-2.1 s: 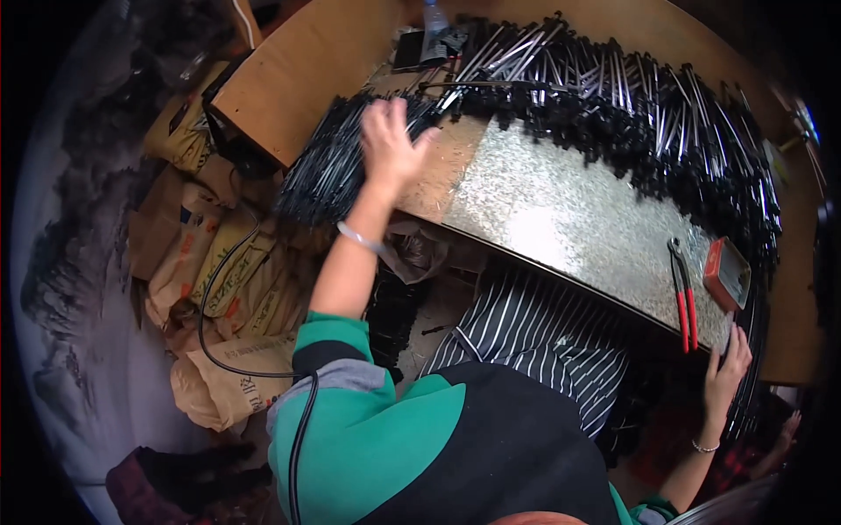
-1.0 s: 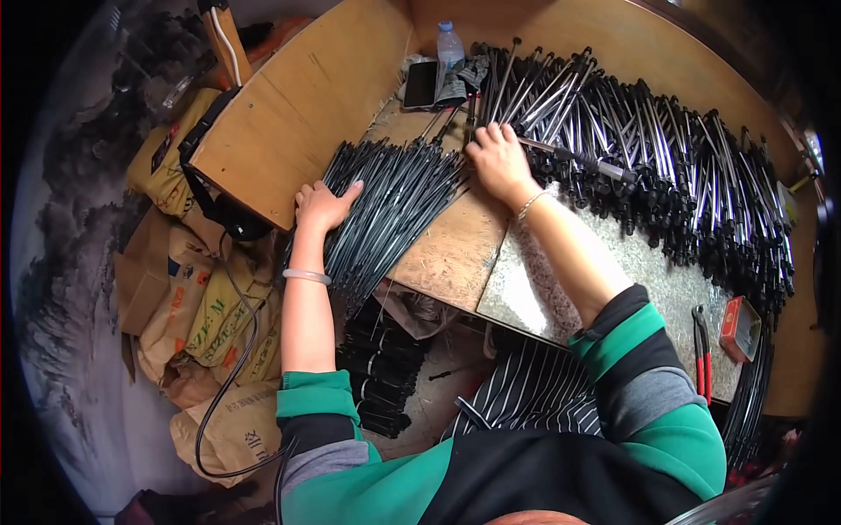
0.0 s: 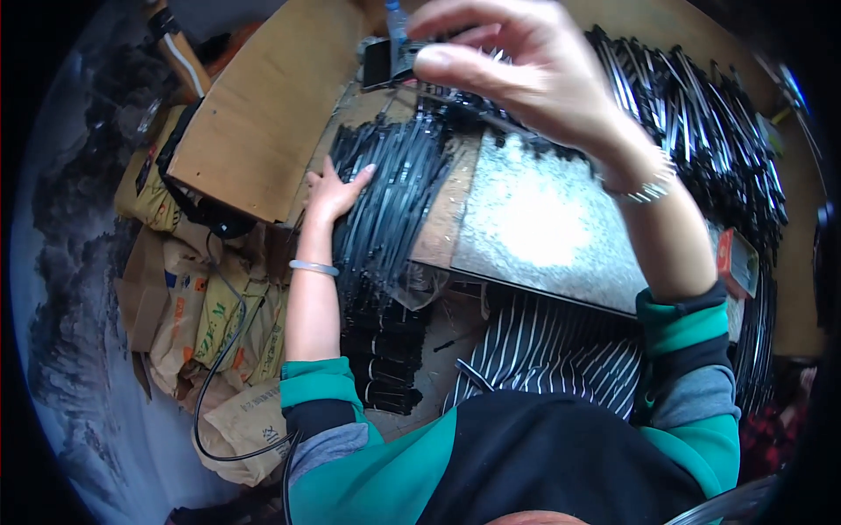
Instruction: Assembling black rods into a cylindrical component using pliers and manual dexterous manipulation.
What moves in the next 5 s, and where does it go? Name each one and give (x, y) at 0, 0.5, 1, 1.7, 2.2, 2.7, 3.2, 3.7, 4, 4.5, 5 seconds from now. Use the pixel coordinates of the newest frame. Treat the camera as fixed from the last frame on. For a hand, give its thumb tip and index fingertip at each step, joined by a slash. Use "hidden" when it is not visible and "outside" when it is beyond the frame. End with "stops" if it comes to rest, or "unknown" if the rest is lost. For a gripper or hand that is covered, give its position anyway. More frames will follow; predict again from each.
bunch of black folding umbrella ribs: hidden hidden hidden hidden hidden (387, 177) (371, 177) (389, 163) (359, 147) (520, 86) (735, 278)
metal umbrella shaft with black ends: (523, 95) (503, 79) (481, 61) (508, 62) (508, 62) (508, 62) hidden hidden hidden hidden hidden
left hand: (376, 167)/(331, 154) (509, 114)/(508, 108) (551, 125)/(553, 129) (583, 159)/(572, 124) (395, 187)/(353, 154) (399, 171)/(379, 159) (387, 163)/(377, 154) (392, 139)/(389, 136) (377, 133)/(358, 134) (557, 137)/(549, 118) (671, 288)/(682, 263)

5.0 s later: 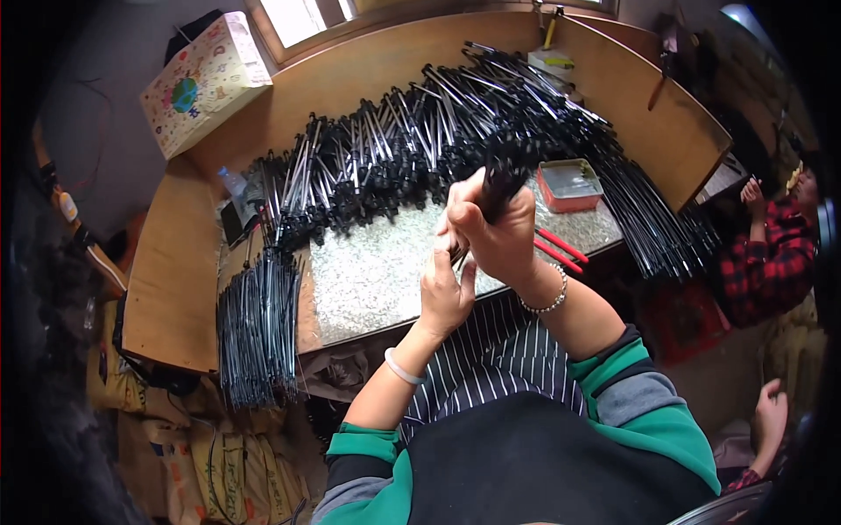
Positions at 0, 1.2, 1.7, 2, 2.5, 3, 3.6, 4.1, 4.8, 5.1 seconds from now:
bunch of black folding umbrella ribs: (486, 203) (458, 296) (473, 272) (462, 273) (444, 250) (461, 246) (478, 246) (483, 234) stops
left hand: (464, 256)/(454, 233) (477, 368)/(486, 395) (531, 407)/(524, 402) (447, 267)/(363, 210) (423, 204)/(408, 168) (404, 173)/(396, 142) (446, 203)/(434, 165) (451, 213)/(432, 178) (457, 212)/(439, 173) (454, 209)/(432, 171)
right hand: (439, 209)/(446, 219) (529, 290)/(532, 278) (511, 339)/(496, 326) (527, 354)/(502, 342) (542, 335)/(522, 338) (540, 299)/(526, 308) (557, 281)/(534, 278) (524, 283)/(504, 285) (522, 285)/(507, 291) (532, 269)/(518, 278)

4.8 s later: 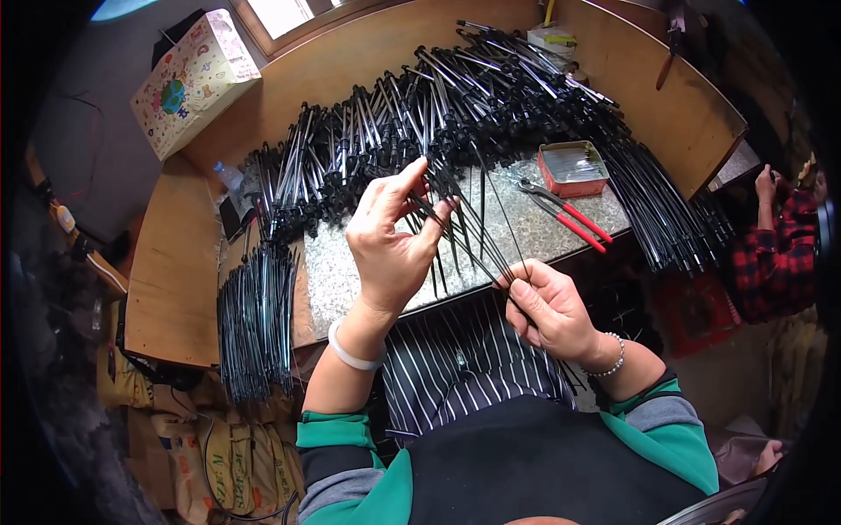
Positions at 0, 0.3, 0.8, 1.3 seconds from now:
bunch of black folding umbrella ribs: (470, 226) (476, 228) (503, 204) (480, 204)
left hand: (441, 202)/(419, 161) (436, 200)/(410, 160) (418, 195)/(390, 156) (487, 223)/(412, 160)
right hand: (514, 282)/(498, 288) (525, 264)/(510, 274) (538, 245)/(526, 250) (556, 269)/(527, 260)

